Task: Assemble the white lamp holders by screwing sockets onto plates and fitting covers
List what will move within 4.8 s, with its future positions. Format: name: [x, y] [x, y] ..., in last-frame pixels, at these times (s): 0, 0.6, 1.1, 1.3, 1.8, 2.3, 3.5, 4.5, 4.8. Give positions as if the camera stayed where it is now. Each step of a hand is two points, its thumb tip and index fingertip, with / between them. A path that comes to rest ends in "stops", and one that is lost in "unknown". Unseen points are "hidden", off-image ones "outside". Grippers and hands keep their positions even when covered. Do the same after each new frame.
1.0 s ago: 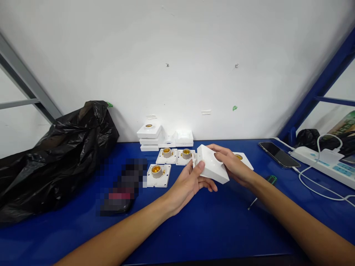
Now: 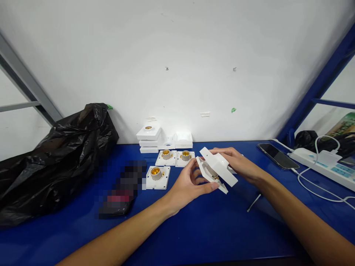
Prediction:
white square cover: [219, 166] [214, 168] [211, 169] [211, 167] [196, 152] [197, 151] [210, 159] [201, 161] [200, 161]
white plate with brass socket: [211, 176] [204, 171] [199, 165] [198, 162] [193, 157] [194, 157] hidden hidden hidden
left hand: [219, 184]/[210, 158] [218, 182]/[207, 159] [221, 191]/[206, 156] [221, 188]/[207, 156] [194, 152]/[193, 153] [195, 154]/[194, 152] [193, 162]/[199, 157] [185, 167]/[194, 157] [184, 168]/[193, 158]
right hand: [211, 153]/[202, 156] [211, 155]/[195, 153] [215, 156]/[196, 150] [217, 153]/[199, 143] [204, 163]/[197, 146] [206, 161]/[198, 147] [214, 159]/[204, 150] [209, 163]/[203, 154] [212, 161]/[201, 154]

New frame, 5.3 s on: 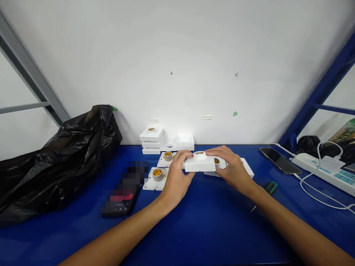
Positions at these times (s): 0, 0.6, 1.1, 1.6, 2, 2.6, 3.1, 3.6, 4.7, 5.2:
white square cover: [200, 162] [201, 160] [199, 165] [201, 173] [216, 148] [217, 152] [204, 166] [204, 191] stops
left hand: [192, 168]/[195, 156] [203, 164]/[193, 150] [205, 168]/[192, 152] [182, 155]/[193, 157] [199, 173]/[204, 172] [202, 183]/[205, 177] [177, 158]/[184, 154] [183, 169]/[187, 155] [188, 169]/[188, 156] [184, 164]/[180, 155]
right hand: [210, 162]/[204, 156] [209, 166]/[200, 161] [207, 162]/[199, 150] [201, 171]/[198, 165] [220, 147]/[216, 138] [221, 148]/[220, 147] [207, 164]/[208, 166] [202, 191]/[205, 189] [188, 160]/[185, 158] [191, 153]/[190, 154]

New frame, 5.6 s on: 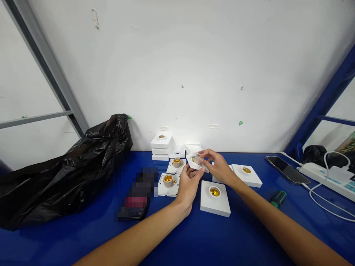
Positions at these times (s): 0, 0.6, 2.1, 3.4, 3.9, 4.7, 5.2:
white plate with brass socket: [196, 162] [197, 162] [208, 174] [204, 172] [201, 170] [196, 169] [203, 163]
white square cover: [194, 148] [194, 148] [217, 165] [211, 169] [208, 165] [203, 165] [210, 163]
left hand: [203, 166]/[198, 163] [207, 169]/[199, 159] [226, 184]/[207, 166] [196, 154]/[214, 157] [212, 171]/[216, 160] [210, 168]/[210, 157] [215, 171]/[211, 157]
right hand: [199, 159]/[200, 160] [202, 154]/[201, 156] [217, 156]/[216, 161] [216, 162]/[208, 155] [208, 171]/[204, 157] [204, 177]/[204, 159] [209, 165]/[208, 155]

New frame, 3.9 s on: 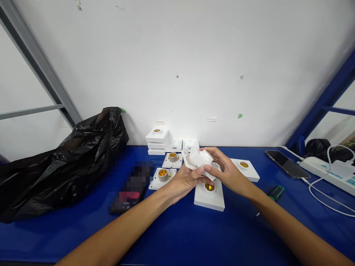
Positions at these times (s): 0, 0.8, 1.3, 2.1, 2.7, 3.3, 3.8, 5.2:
white plate with brass socket: [192, 165] [188, 163] [196, 158] [196, 159] [198, 159] [193, 154] [188, 151] [192, 155]
white square cover: [202, 160] [197, 160] [204, 157] [206, 159] [206, 158] [201, 153] [197, 150] [200, 153]
left hand: [204, 166]/[211, 154] [203, 162]/[205, 151] [209, 165]/[206, 151] [206, 162]/[209, 155] [211, 168]/[210, 154] [202, 156]/[206, 151] [196, 152]/[205, 151] [202, 157]/[199, 154]
right hand: [202, 166]/[199, 152] [197, 172]/[198, 154] [203, 160]/[204, 149] [205, 157]/[204, 151] [205, 160]/[204, 150] [213, 156]/[204, 142] [208, 162]/[206, 147] [203, 164]/[202, 151]

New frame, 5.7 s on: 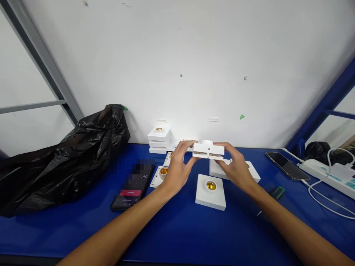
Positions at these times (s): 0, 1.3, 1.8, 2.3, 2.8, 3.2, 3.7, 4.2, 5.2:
white square cover: [209, 149] [207, 154] [212, 157] [213, 156] [212, 156] [212, 151] [206, 161] [200, 160] [201, 167]
white plate with brass socket: [168, 159] [168, 159] [168, 159] [168, 159] [168, 159] [168, 159] [168, 159] [181, 159] [209, 155]
left hand: [198, 155]/[200, 143] [194, 158]/[200, 152] [199, 161]/[206, 157] [200, 163]/[207, 155] [218, 178]/[208, 142] [206, 161]/[199, 139] [199, 165]/[204, 161] [178, 155]/[180, 149] [203, 158]/[196, 145]
right hand: [215, 155]/[212, 146] [215, 157]/[210, 153] [216, 159]/[210, 150] [218, 158]/[213, 149] [227, 155]/[218, 151] [221, 153]/[216, 147] [209, 166]/[200, 158] [205, 171]/[200, 162] [212, 150]/[208, 155]

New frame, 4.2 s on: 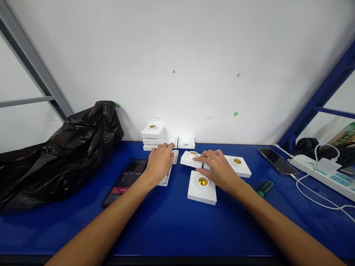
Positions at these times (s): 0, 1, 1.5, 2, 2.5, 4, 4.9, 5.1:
white square cover: [192, 158] [190, 165] [190, 165] [190, 165] [190, 165] [190, 165] hidden hidden
white plate with brass socket: [172, 157] [195, 153] [191, 158] [178, 149] [174, 150] [190, 174] [191, 154] [190, 155]
white square cover: [186, 141] [186, 141] [186, 141] [182, 139] [198, 136] [205, 159] stops
left hand: [171, 152]/[173, 147] [194, 155]/[188, 143] [186, 151]/[195, 162] [174, 145]/[183, 153] [174, 145]/[184, 154] [195, 157]/[202, 174] [204, 161]/[196, 151] [204, 163]/[196, 151]
right hand: [198, 168]/[193, 160] [203, 148]/[200, 153] [202, 150]/[195, 154] [188, 148]/[185, 144] [199, 136]/[196, 134] [209, 149]/[204, 146] [212, 144]/[195, 154] [209, 146]/[196, 151]

